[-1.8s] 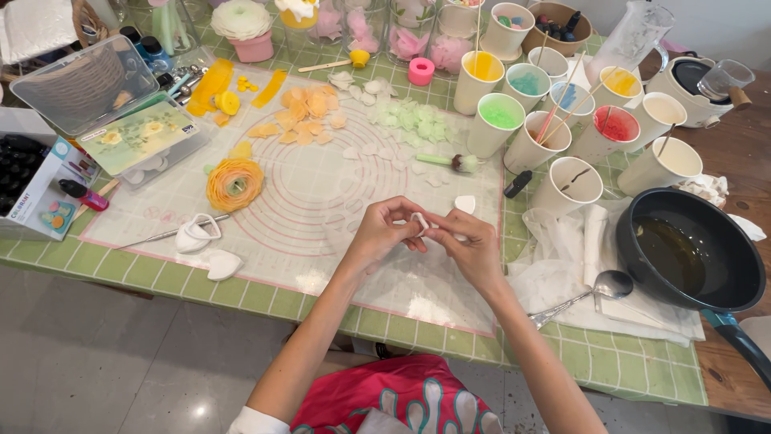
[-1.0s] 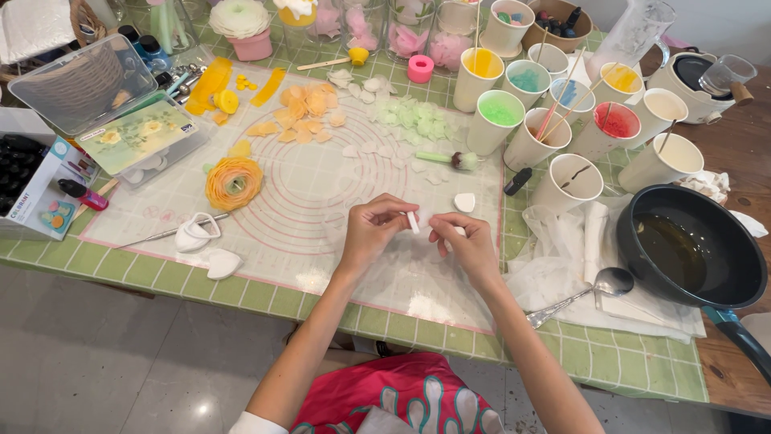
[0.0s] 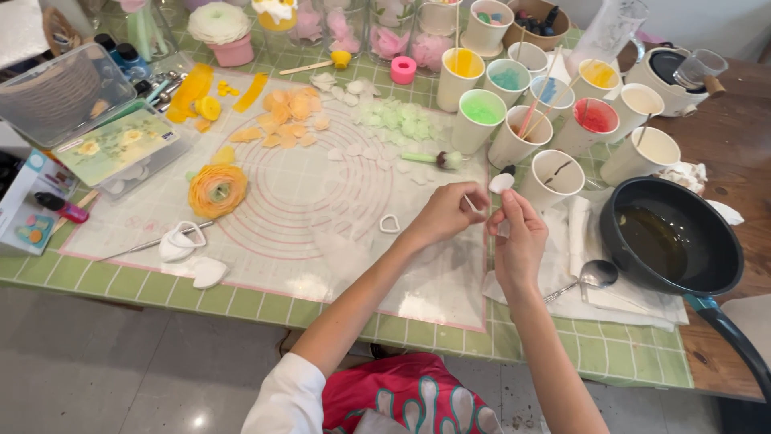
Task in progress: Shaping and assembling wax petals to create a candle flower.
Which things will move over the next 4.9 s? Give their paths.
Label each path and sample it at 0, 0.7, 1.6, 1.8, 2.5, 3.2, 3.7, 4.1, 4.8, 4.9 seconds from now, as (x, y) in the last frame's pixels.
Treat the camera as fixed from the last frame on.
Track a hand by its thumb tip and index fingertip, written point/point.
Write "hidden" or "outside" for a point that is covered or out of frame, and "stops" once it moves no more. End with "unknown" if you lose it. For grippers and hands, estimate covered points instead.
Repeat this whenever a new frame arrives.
small white petal cutter ring: (389, 223) hidden hidden hidden (393, 220) (411, 219) (423, 217) (459, 238) hidden hidden
white concave petal mold half: (504, 228) hidden (436, 219) (435, 220) (442, 215) (434, 217) (465, 204) (495, 199) (464, 212) (462, 213)
thin translucent white wax petal: (501, 183) (438, 223) (436, 217) (435, 217) (442, 214) (434, 216) (465, 203) (495, 198) hidden hidden
left hand: (479, 214)/(483, 200) (434, 217)/(432, 217) (435, 214)/(427, 215) (437, 212)/(424, 212) (392, 234)/(392, 211) (426, 226)/(443, 203) (425, 232)/(434, 207) (445, 229)/(459, 215) (446, 214)/(466, 192) (443, 218)/(468, 202)
right hand: (510, 197)/(500, 193) (453, 216)/(441, 207) (450, 216)/(437, 205) (446, 218)/(436, 204) (457, 213)/(443, 197) (457, 213)/(437, 206) (470, 209)/(462, 192) (512, 205)/(499, 189) (480, 209)/(462, 204) (475, 209)/(458, 208)

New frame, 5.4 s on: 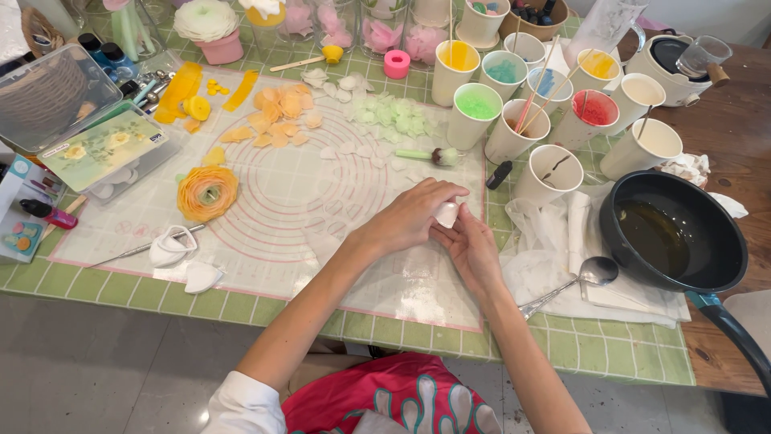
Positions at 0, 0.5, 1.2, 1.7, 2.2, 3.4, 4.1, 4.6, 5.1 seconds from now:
white concave petal mold half: (449, 217) (451, 216) (448, 226) (445, 227) (445, 218) (456, 212) (471, 211) (461, 213) (464, 213)
left hand: (431, 224)/(463, 194) (452, 224)/(451, 193) (441, 218)/(445, 213) (438, 218)/(444, 215) (434, 206)/(432, 192) (432, 194)/(433, 191) (464, 197)/(463, 193) (451, 205)/(456, 191) (456, 208)/(456, 201)
right hand: (465, 209)/(446, 211) (454, 218)/(447, 199) (444, 226)/(444, 211) (442, 227)/(441, 211) (457, 220)/(443, 199) (473, 214)/(455, 201) (479, 212)/(471, 203) (468, 216)/(464, 206) (471, 216)/(467, 206)

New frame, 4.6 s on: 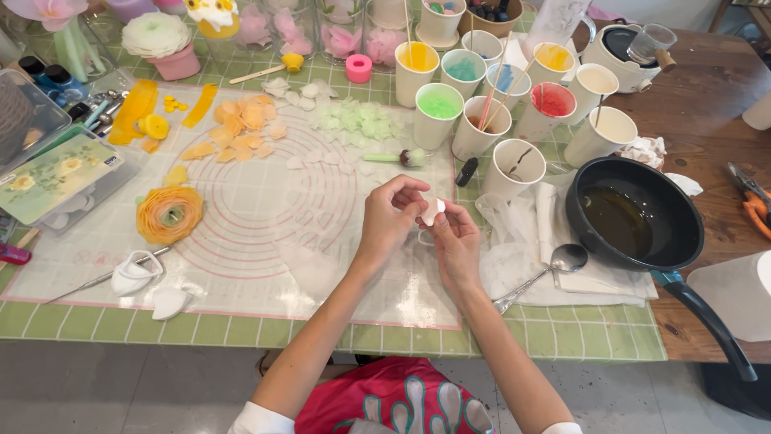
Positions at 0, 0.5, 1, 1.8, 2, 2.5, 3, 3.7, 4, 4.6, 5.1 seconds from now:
small white petal cutter ring: (425, 236) (425, 236) (425, 236) (425, 236) (393, 240) (299, 251) (291, 254) (297, 257) stops
white concave petal mold half: (434, 211) (437, 210) (445, 203) (462, 203) (466, 208) (400, 229) (329, 253) hidden hidden hidden hidden
thin translucent white wax petal: (431, 209) (432, 210) (364, 185) hidden hidden hidden hidden hidden hidden hidden hidden
left hand: (423, 203)/(426, 189) (428, 206)/(427, 199) (370, 180)/(370, 177) (388, 222)/(384, 220) (439, 251)/(433, 225) (316, 257)/(297, 227) (299, 266)/(285, 234) (291, 270)/(285, 250) (298, 265)/(290, 255) (305, 268)/(291, 249) (303, 272)/(290, 254)
right hand: (440, 213)/(437, 203) (443, 213)/(439, 203) (451, 207)/(448, 197) (478, 204)/(467, 193) (482, 209)/(472, 190) (406, 213)/(402, 210) (303, 259)/(297, 247) (306, 264)/(302, 251) (306, 265)/(310, 259) (310, 276)/(309, 248) (312, 277)/(312, 252)

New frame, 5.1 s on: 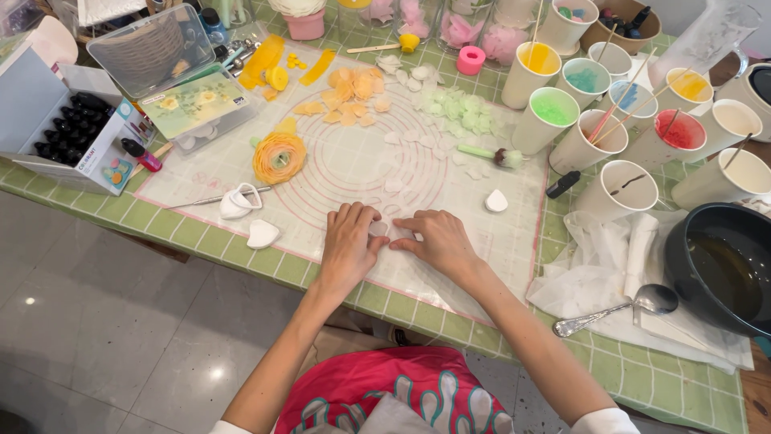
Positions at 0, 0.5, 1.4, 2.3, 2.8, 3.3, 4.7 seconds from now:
small white petal cutter ring: (378, 229) (374, 230) (365, 203) (383, 202) (407, 211) (405, 211) (433, 218)
white concave petal mold half: hidden (420, 240) (418, 239) (421, 224) (447, 233) (444, 232) (469, 229)
thin translucent white wax petal: hidden (375, 230) (366, 204) (384, 204) (408, 213) (406, 211) (434, 219)
left hand: (384, 241)/(378, 220) (380, 242)/(373, 225) (367, 205)/(371, 201) (378, 198)/(384, 194) (414, 209)/(409, 202) (412, 214)/(408, 204) (434, 216)/(437, 208)
right hand: (392, 247)/(396, 224) (396, 248)/(395, 224) (391, 245)/(390, 207) (391, 221)/(391, 216) (418, 222)/(415, 216) (415, 222)/(412, 222) (444, 220)/(438, 199)

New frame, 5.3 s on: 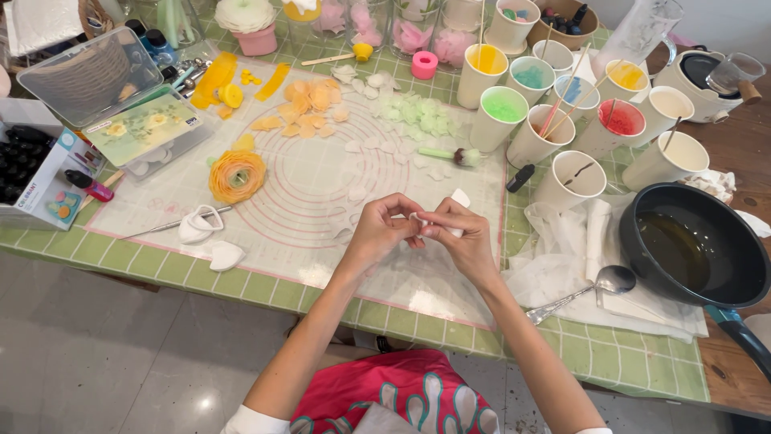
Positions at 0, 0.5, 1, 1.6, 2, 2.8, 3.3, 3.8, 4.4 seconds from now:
small white petal cutter ring: (417, 219) (416, 221) (369, 218) (319, 236) stops
white concave petal mold half: (454, 231) (458, 229) (458, 225) (432, 238) (429, 228) (429, 228) (431, 228) (496, 211) (484, 207)
white teardrop petal mold half: (460, 198) (460, 198) (460, 198) (460, 198) (460, 198) (460, 198) (460, 198) (469, 198) (443, 192)
thin translucent white wax petal: (419, 221) (427, 226) (425, 204) (398, 217) (399, 216) (429, 225) (431, 227) (496, 210) (484, 206)
left hand: (422, 222)/(421, 216) (419, 220)/(416, 212) (366, 208)/(370, 202) (391, 220)/(391, 217) (393, 210)/(396, 209) (429, 226)/(420, 225) (433, 217)/(420, 210) (462, 209)/(477, 184) (451, 199)/(440, 188)
right hand: (423, 232)/(420, 213) (432, 221)/(426, 221) (434, 211)/(426, 216) (413, 223)/(401, 224) (442, 218)/(421, 212) (444, 223)/(425, 214) (443, 224)/(431, 216) (514, 211)/(498, 196) (491, 204)/(483, 191)

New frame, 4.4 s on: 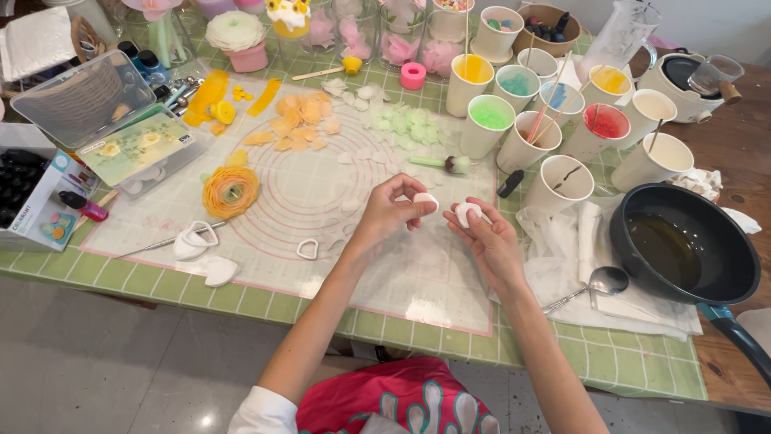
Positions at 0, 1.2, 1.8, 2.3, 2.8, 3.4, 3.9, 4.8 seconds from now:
white concave petal mold half: (467, 215) (441, 220) (446, 223) (457, 221) (455, 226) (456, 217) (467, 214) (475, 219)
white teardrop petal mold half: (425, 201) (437, 217) (441, 218) (455, 214) (453, 221) (451, 214) (442, 204) (447, 218)
left hand: (434, 208)/(423, 198) (439, 205)/(436, 206) (447, 211)/(443, 208) (460, 222)/(456, 209) (449, 220)/(451, 216) (447, 206)/(441, 187) (438, 196)/(440, 198) (473, 231)/(468, 210)
right hand: (473, 212)/(466, 199) (457, 214)/(435, 206) (452, 216)/(437, 206) (457, 222)/(455, 208) (455, 225)/(453, 214) (471, 219)/(458, 198) (483, 213)/(467, 197) (488, 216)/(472, 210)

